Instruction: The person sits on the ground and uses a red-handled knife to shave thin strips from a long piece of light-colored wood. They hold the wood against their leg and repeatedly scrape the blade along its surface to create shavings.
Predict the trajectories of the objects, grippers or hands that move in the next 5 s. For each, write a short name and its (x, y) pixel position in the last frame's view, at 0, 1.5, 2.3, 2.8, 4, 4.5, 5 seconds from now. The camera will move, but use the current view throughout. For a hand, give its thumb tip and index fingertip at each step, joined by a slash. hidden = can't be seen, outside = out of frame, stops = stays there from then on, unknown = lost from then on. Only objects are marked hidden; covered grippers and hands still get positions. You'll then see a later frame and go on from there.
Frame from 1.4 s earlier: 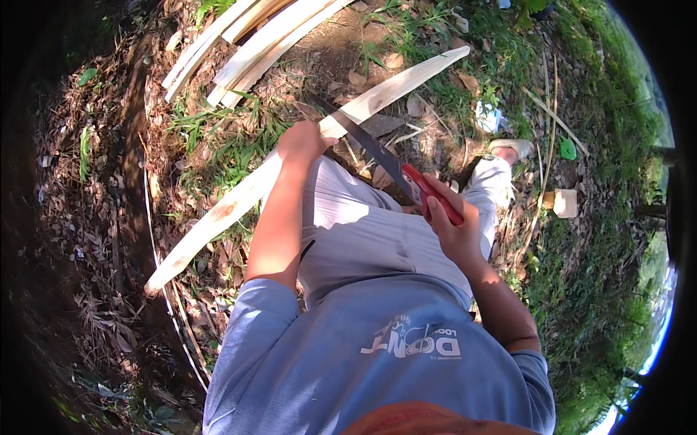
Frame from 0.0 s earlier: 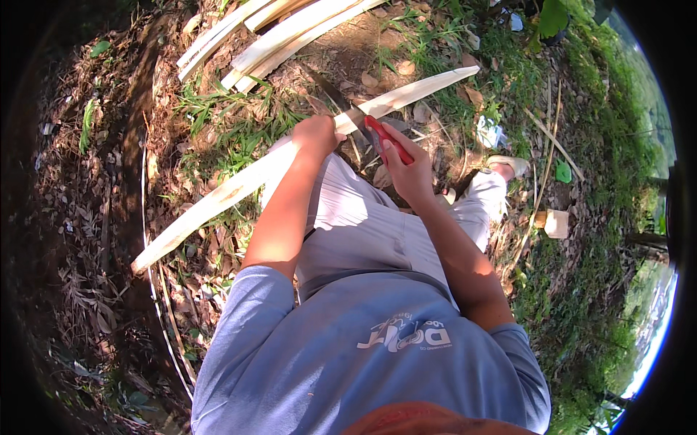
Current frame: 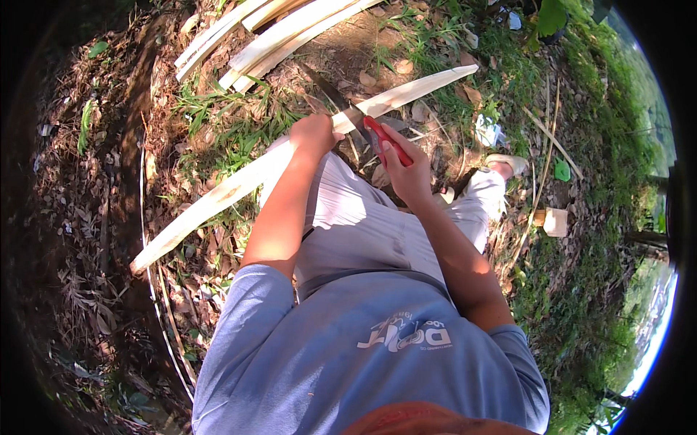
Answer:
red-handled pruning saw: (356, 117) (351, 118) (431, 192) (359, 117) (383, 154) (379, 140) (384, 152)
right hand: (385, 144)/(385, 128) (378, 147)/(377, 131) (475, 241)/(474, 219) (389, 139)/(388, 123) (412, 190)/(414, 168) (409, 165)/(409, 146) (418, 186)/(417, 168)

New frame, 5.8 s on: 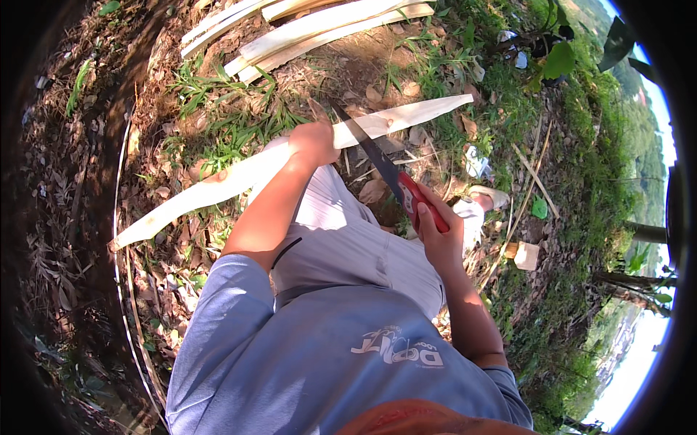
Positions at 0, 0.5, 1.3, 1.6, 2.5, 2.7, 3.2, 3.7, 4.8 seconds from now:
red-handled pruning saw: (390, 173) (368, 143) (375, 160) (405, 202) (454, 183) (434, 197) (410, 171) (375, 150) (382, 169)
left hand: (330, 149)/(322, 137) (330, 151)/(321, 141) (332, 149)/(320, 139) (334, 151)/(322, 141) (334, 134)/(326, 145) (325, 133)/(315, 131) (323, 146)/(308, 123) (323, 148)/(311, 130) (323, 151)/(315, 139)
right hand: (420, 206)/(420, 186) (397, 175)/(396, 161) (405, 201)/(405, 185) (434, 249)/(436, 228) (467, 238)/(474, 217) (447, 245)/(454, 224) (426, 229)/(435, 204) (387, 189)/(396, 167) (411, 207)/(410, 190)

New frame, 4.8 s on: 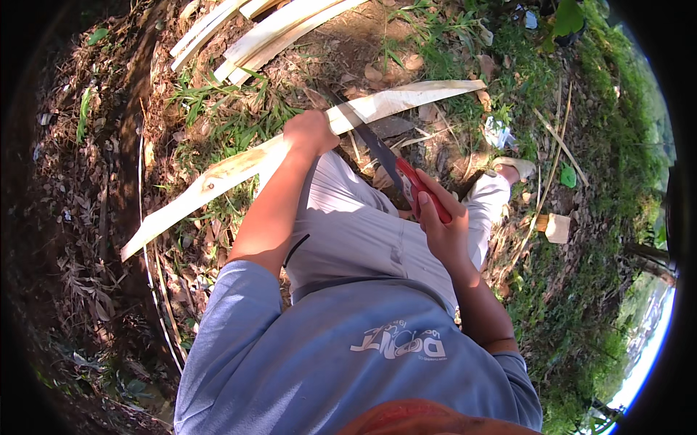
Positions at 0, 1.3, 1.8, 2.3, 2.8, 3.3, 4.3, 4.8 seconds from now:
red-handled pruning saw: (384, 156) (447, 168) (426, 178) (425, 176) (416, 176) (392, 173) (373, 143) (417, 205)
long pale wooden slat: (289, 141) (294, 141) (303, 137) (301, 129) (303, 130) (297, 135) (291, 140) (297, 134)
left hand: (328, 140)/(319, 129) (329, 137)/(323, 120) (321, 138)/(314, 123) (319, 137)/(305, 119) (326, 137)/(312, 127) (331, 137)/(319, 132) (336, 134)/(323, 132) (335, 135)/(327, 127)
right hand: (420, 195)/(419, 175) (476, 235)/(479, 208) (442, 234)/(451, 205) (437, 232)/(445, 203) (433, 232)/(440, 202) (423, 214)/(423, 192) (407, 181)/(407, 163) (454, 259)/(456, 238)

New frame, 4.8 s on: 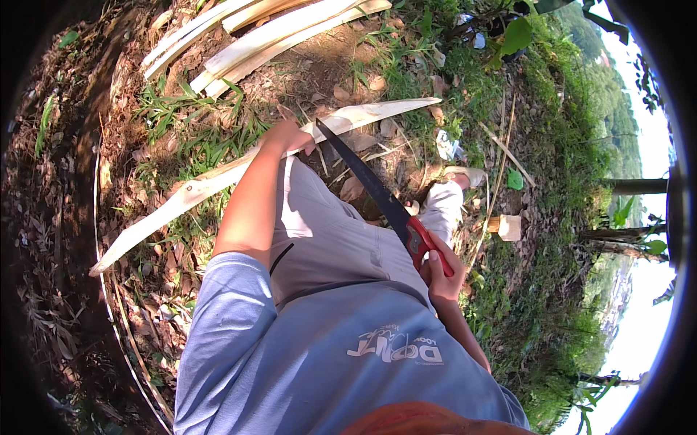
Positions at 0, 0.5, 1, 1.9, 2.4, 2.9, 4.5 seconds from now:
red-handled pruning saw: (392, 209) (471, 231) (506, 246) (539, 228) (541, 244) (510, 202) (454, 128)
long pale wooden slat: (268, 150) (277, 140) (283, 138) (271, 128) (299, 115) (304, 128) (321, 122)
left hand: (306, 151)/(296, 143) (302, 142)/(291, 137) (307, 139)/(296, 135) (297, 132)/(281, 125) (326, 124)/(306, 114) (336, 132)/(314, 123) (331, 134)/(319, 112)
right hand: (432, 252)/(430, 234) (486, 285)/(489, 268) (518, 306)/(524, 288) (542, 268)/(543, 254) (542, 283)/(545, 272) (526, 249)/(527, 233) (487, 155)/(480, 144)

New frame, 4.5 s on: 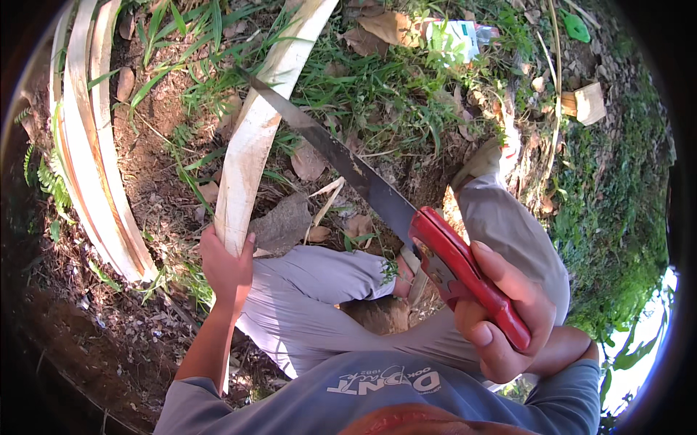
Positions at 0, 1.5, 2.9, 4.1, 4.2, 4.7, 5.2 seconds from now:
red-handled pruning saw: (392, 207) (291, 339) (278, 313) (379, 421) (433, 420) (512, 375) (519, 316)
long pale wooden slat: (229, 241) (268, 194) (267, 210) (239, 242) (242, 250) (343, 294) (338, 280)
flat gray stone: (280, 223) (280, 223) (280, 223) (280, 223) (280, 223) (280, 223) (283, 202)
left hand: (249, 238)/(218, 226) (287, 257)/(260, 241) (281, 257)/(256, 242) (246, 302)/(223, 294) (250, 316)/(228, 309) (335, 366)/(299, 356) (296, 222)/(255, 191)
right hand: (464, 336)/(474, 249) (341, 360)/(336, 343) (323, 338)/(317, 314) outside/(439, 433) outside/(477, 429) (511, 409)/(534, 388) (542, 345)/(538, 336)

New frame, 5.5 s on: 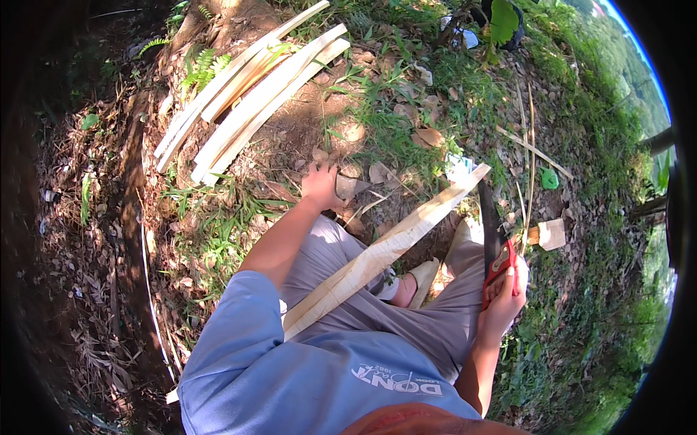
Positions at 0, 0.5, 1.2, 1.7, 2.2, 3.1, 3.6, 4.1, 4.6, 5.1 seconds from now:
red-handled pruning saw: (492, 237) (493, 235) (490, 229) (502, 230) (490, 228) (349, 188) (342, 184) (359, 203) (368, 220) (332, 185)
long pale wooden slat: (335, 287) (335, 287) (347, 280) (312, 199) (303, 222) (302, 236) (307, 226) (310, 224) (303, 222) (305, 217)
flat gray stone: (344, 186) (348, 128) (338, 121) stops
left hand: (339, 203)/(331, 170) (334, 138)/(337, 110) (367, 278)/(350, 254) (337, 159)/(321, 154) (330, 192)/(313, 184) (321, 206)/(302, 205) (320, 207)/(303, 201) (314, 204)/(304, 200) stops
right hand: (512, 268)/(506, 266) (509, 270)/(503, 269) (512, 263)/(504, 263) (518, 269)/(513, 263) (508, 267)/(510, 251) (397, 204)/(389, 188) (384, 202)/(377, 187) (403, 228)/(397, 207) (412, 254)/(409, 230) (371, 200)/(368, 185)

